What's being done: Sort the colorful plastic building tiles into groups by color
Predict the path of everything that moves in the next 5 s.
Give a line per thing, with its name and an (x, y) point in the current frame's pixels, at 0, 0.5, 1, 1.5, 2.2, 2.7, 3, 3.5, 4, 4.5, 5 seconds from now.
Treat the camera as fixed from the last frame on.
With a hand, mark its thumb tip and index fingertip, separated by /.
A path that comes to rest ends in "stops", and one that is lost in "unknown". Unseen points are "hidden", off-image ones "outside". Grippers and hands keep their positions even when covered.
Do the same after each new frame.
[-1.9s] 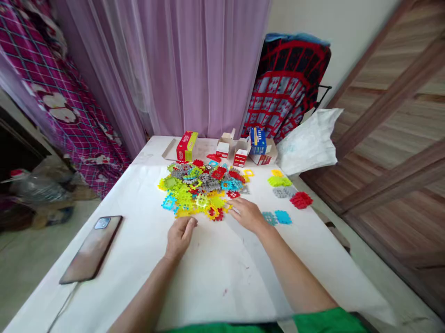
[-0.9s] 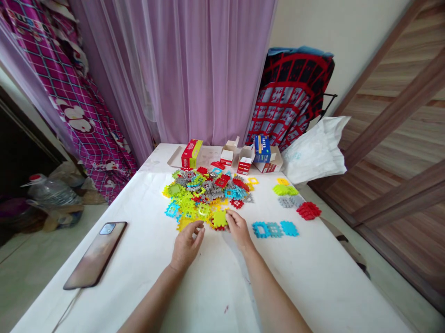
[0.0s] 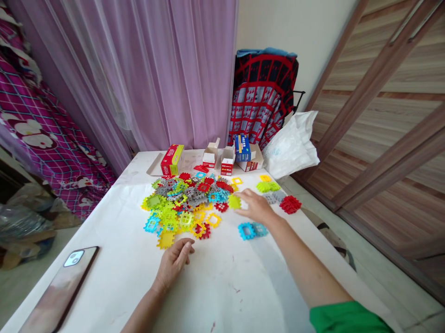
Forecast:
solid lime green tile: (234, 202) (266, 185) stops
gray-blue window tile: hidden hidden hidden hidden hidden (212, 216) (212, 224) (202, 230) (199, 231) (196, 245) (215, 235)
left hand: (191, 243)/(195, 244) (194, 244)/(196, 248) (194, 244)/(196, 248) (194, 242)/(196, 247) (192, 239)/(196, 246) (193, 239)/(196, 246) (193, 240)/(196, 245) (190, 237)/(194, 242) (189, 235)/(188, 229) (192, 239)/(192, 238) (190, 238)/(194, 238)
right hand: (236, 210)/(233, 195) (271, 191)/(268, 182) (272, 188)/(264, 181) (268, 186)/(258, 182) (224, 202)/(225, 198) (218, 222)/(217, 218) (208, 227)/(213, 226) (213, 236)/(201, 223) (201, 239)/(202, 223) (199, 257)/(197, 232) (213, 246)/(221, 235)

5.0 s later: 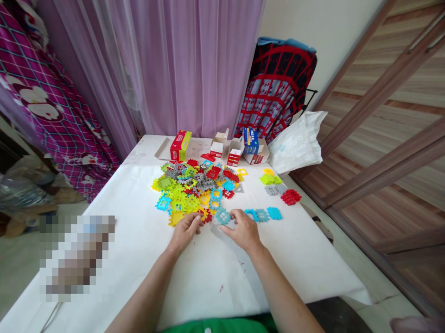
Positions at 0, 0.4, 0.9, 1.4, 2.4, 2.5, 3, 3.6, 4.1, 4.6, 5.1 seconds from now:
gray-blue window tile: (222, 216) (263, 213) stops
gray-blue tile with round hole: (214, 205) (214, 205) (214, 205) (214, 205) (214, 205) (214, 205) (214, 205) (214, 205) (215, 210) (210, 225) (207, 222)
left hand: (201, 216)/(203, 218) (204, 218)/(204, 219) (204, 220)/(203, 219) (204, 220)/(203, 219) (205, 220)/(204, 220) (205, 220)/(204, 219) (205, 220)/(204, 219) (204, 226)/(206, 224) (202, 226)/(203, 221) (209, 223)/(205, 228) (208, 225)/(202, 222)
right hand: (220, 226)/(227, 217) (266, 215)/(275, 219) (262, 216)/(270, 218) (261, 224)/(269, 218) (262, 224)/(257, 222) (262, 224)/(257, 222) (263, 223)/(258, 221) (220, 217)/(216, 206) (220, 212)/(215, 208) (215, 220)/(213, 216) (213, 225)/(213, 216)

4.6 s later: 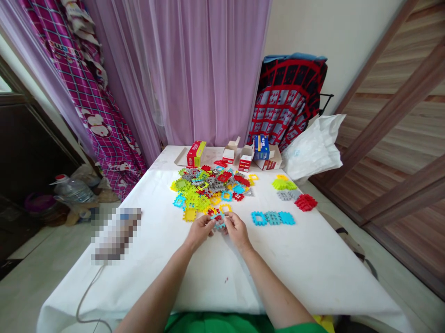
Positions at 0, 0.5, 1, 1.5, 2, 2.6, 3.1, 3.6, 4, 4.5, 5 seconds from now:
gray-blue tile with round hole: (218, 222) (216, 219) (220, 222) (217, 221) (218, 223) (223, 226) (273, 215) stops
left hand: (218, 219)/(214, 225) (216, 220)/(212, 219) (217, 223)/(215, 225) (216, 220)/(213, 224) (214, 220)/(215, 221) (217, 226)/(218, 223) (216, 227)/(217, 225) (216, 227)/(217, 225) (216, 226)/(217, 225) (206, 219)/(207, 221) (180, 208)/(176, 202)
right hand: (224, 217)/(222, 215) (222, 222)/(222, 215) (225, 220)/(224, 214) (224, 221)/(224, 222) (221, 232)/(222, 214) (228, 233)/(223, 217) (281, 222)/(274, 209) (280, 224)/(272, 212) (270, 214)/(264, 203) (226, 211)/(220, 210) (226, 214)/(220, 213)

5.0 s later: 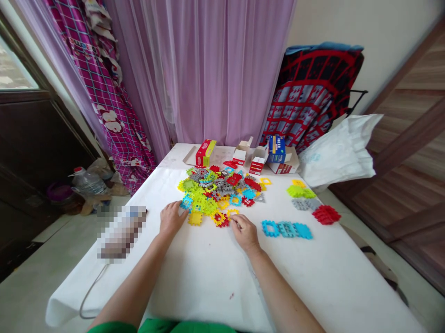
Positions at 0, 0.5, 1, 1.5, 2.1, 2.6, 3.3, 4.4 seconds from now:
bright blue frame tile: (187, 202) (183, 202) (216, 222) (225, 218) (236, 222) (275, 224) (272, 227) (272, 227)
left hand: (187, 209)/(183, 202) (177, 203)/(180, 203) (212, 216)/(210, 220) (221, 218)/(217, 221) (236, 223)/(229, 226) (205, 218)/(206, 215) (181, 211)/(183, 207) (200, 214)/(200, 204)
right hand: (235, 221)/(228, 218) (235, 221)/(229, 219) (222, 235)/(221, 212) (232, 227)/(231, 213) (234, 230)/(235, 214) (280, 232)/(271, 218) (279, 235)/(268, 223) (219, 221)/(219, 209)

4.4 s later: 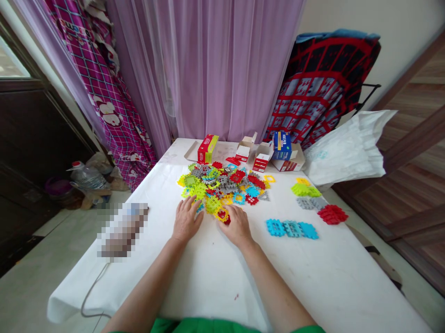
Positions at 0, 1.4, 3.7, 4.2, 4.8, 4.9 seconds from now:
yellow openwork tile: (222, 214) (234, 213) hidden hidden hidden hidden
solid yellow tile: (200, 218) (200, 218) (200, 218) (196, 212) (190, 204) (190, 205)
left hand: (202, 212)/(202, 202) (231, 214)/(228, 223) (202, 210)/(205, 203) (199, 209)/(204, 206) (207, 215)/(211, 210) (207, 215)/(212, 210)
right hand: (222, 219)/(222, 207) (237, 221)/(232, 205) (274, 180)/(269, 174) (242, 199)/(236, 196) (239, 213)/(234, 212) (239, 213)/(234, 211)

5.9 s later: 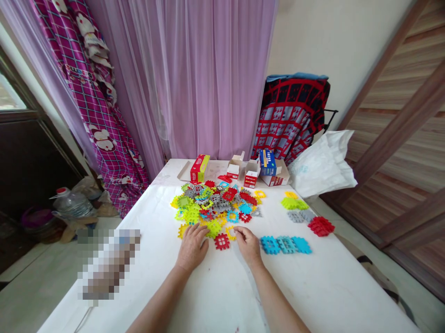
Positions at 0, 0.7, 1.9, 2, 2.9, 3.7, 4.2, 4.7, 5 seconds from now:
gray openwork tile: hidden hidden hidden hidden hidden (217, 208) (209, 221) stops
left hand: (205, 240)/(211, 232) (201, 222)/(205, 216) (205, 226)/(205, 217) (204, 227)/(203, 219) (193, 227)/(197, 219) (194, 224)/(197, 217) (198, 224)/(198, 219) (198, 226)/(199, 221) (199, 227)/(200, 223)
right hand: (237, 231)/(233, 230) (239, 230)/(236, 229) (238, 228)/(235, 225) (240, 228)/(236, 225) (236, 231)/(235, 223) (216, 210)/(219, 210) (219, 224)/(214, 221) (213, 235)/(210, 224) (211, 235)/(210, 221)

